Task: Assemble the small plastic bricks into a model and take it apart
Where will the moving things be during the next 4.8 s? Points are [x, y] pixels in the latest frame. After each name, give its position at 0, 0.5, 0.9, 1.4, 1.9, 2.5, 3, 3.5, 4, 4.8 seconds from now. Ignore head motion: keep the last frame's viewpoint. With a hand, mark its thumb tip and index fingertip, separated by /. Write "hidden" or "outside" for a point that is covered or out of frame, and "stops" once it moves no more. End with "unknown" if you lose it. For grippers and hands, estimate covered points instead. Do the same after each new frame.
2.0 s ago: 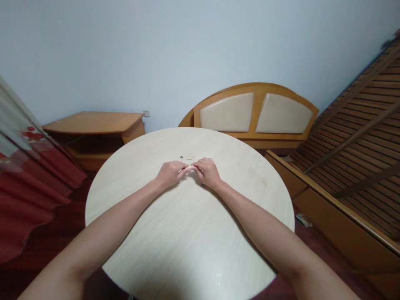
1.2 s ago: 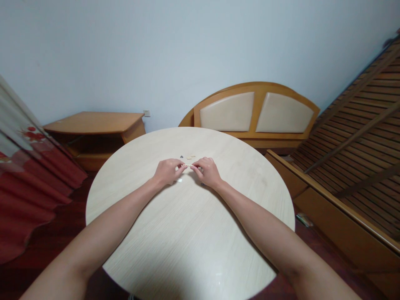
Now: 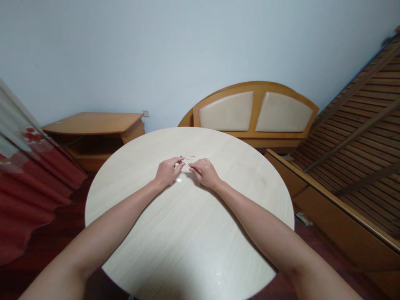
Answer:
tan plastic brick: [187, 163] [187, 163] [187, 164] [188, 165] [189, 166] [174, 163] stops
left hand: [184, 164]/[185, 160] [188, 168]/[187, 157] [189, 169]/[187, 157] [188, 170]/[190, 160] [190, 171]/[190, 161] [178, 166]/[175, 160] [176, 167]/[172, 161] stops
right hand: [189, 169]/[186, 168] [189, 168]/[187, 169] [191, 169]/[186, 169] [188, 169]/[188, 171] [189, 169]/[189, 172] [192, 166]/[191, 170] [192, 167]/[191, 171] [192, 167]/[191, 171] [192, 167]/[191, 171] [189, 159]/[188, 160]

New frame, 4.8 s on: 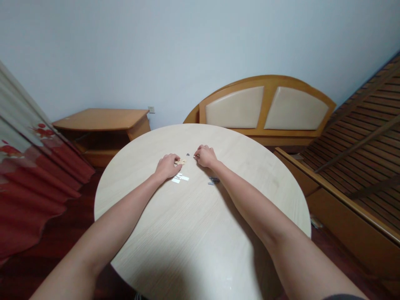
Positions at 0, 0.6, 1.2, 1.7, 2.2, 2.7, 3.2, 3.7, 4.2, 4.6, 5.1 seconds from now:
tan plastic brick: [195, 157] [194, 165] [195, 164] [196, 164] [195, 163] [195, 162] [195, 163] [195, 162] [195, 163] [195, 163] [187, 157]
left hand: [180, 165]/[179, 161] [195, 170]/[193, 169] [193, 166]/[191, 168] [194, 165]/[192, 168] [193, 163]/[192, 167] [195, 164]/[194, 161] [196, 165]/[195, 162] [196, 164]/[195, 162] [195, 165]/[194, 162] [194, 165]/[194, 162] [186, 160]/[187, 158]
right hand: [196, 157]/[195, 158] [197, 167]/[194, 169] [199, 168]/[194, 165] [197, 165]/[195, 165] [197, 165]/[193, 163] [196, 164]/[194, 161] [197, 165]/[193, 162] [197, 165]/[194, 163] [197, 165]/[195, 163] [198, 165]/[195, 163] [198, 163]/[197, 157]

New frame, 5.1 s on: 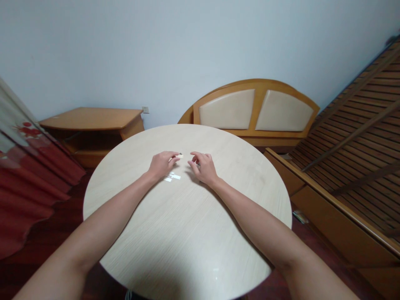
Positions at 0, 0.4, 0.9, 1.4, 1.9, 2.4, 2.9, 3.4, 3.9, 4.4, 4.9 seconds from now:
tan plastic brick: [179, 157] [170, 159] [170, 162] hidden hidden hidden hidden hidden hidden hidden hidden
small dark gray brick: [181, 153] [181, 153] [181, 153] [181, 154] [191, 155] [194, 156] [197, 157] [202, 159] [208, 160] [185, 166] [187, 166]
left hand: [178, 159]/[179, 157] [169, 160]/[167, 160] [167, 157]/[167, 159] [170, 159]/[170, 161] [178, 164]/[179, 166] [177, 163]/[177, 165] [178, 163]/[177, 167] [178, 163]/[177, 167] [180, 165]/[179, 168] [186, 168]/[187, 168] [186, 167]/[185, 168]
right hand: [189, 162]/[188, 156] [192, 160]/[190, 156] [190, 157]/[187, 153] [184, 158]/[182, 159] [195, 161]/[192, 161] [194, 155]/[193, 155] [200, 157]/[199, 157] [213, 159]/[213, 158] [212, 162]/[209, 160] [189, 168]/[183, 168] [188, 168]/[187, 169]

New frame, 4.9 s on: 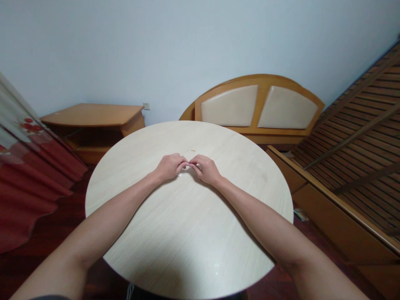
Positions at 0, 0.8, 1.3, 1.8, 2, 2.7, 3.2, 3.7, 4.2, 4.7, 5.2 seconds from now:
small dark gray brick: [188, 163] [189, 163] [189, 164] [189, 164] [190, 164] [206, 156] [204, 161] hidden hidden hidden hidden
tan plastic brick: [193, 150] [193, 150] [193, 150] [193, 150] [193, 150] [193, 150] [193, 150] [193, 150] [193, 155] [190, 162] [191, 162]
right hand: [189, 164]/[188, 166] [190, 164]/[189, 166] [190, 164]/[188, 166] [192, 165]/[189, 167] [192, 165]/[190, 167] [208, 156]/[207, 158] [207, 160]/[205, 161] [196, 151]/[198, 148] [196, 155]/[193, 155] [194, 163]/[190, 164] [192, 163]/[190, 163]

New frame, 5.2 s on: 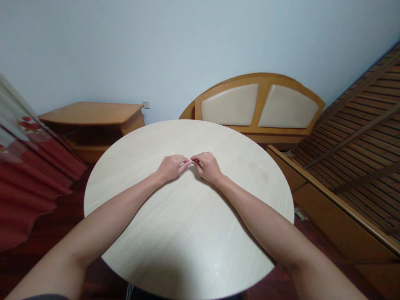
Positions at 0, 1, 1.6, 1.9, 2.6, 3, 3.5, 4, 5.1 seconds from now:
tan plastic brick: [191, 161] [191, 162] [192, 162] [192, 161] [191, 163] [191, 162] [191, 162] [191, 163] [181, 155]
left hand: [190, 163]/[190, 165] [191, 165]/[189, 168] [192, 160]/[191, 166] [193, 160]/[190, 167] [193, 164]/[191, 168] [191, 163]/[190, 169] [191, 163]/[190, 170] [192, 163]/[192, 168] [183, 155]/[181, 159]

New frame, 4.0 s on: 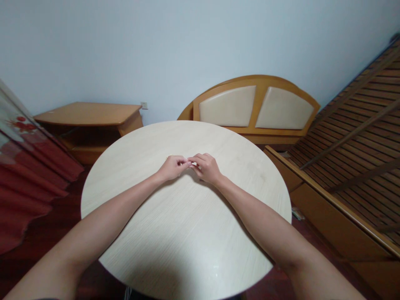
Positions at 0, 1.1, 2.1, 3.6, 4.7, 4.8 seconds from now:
tan plastic brick: [190, 163] [180, 156] [172, 157] hidden [173, 157] [173, 157]
cluster of dark gray bricks: hidden hidden hidden [201, 160] [242, 157] [242, 157]
left hand: [191, 164]/[190, 168] [181, 156]/[179, 159] [176, 161]/[173, 151] [178, 158]/[179, 154] [170, 152]/[171, 151] [169, 149]/[171, 149]
right hand: [190, 165]/[186, 161] [191, 162]/[189, 158] [195, 159]/[193, 160] [196, 162]/[192, 158] [240, 153]/[238, 152] [234, 149]/[233, 146]

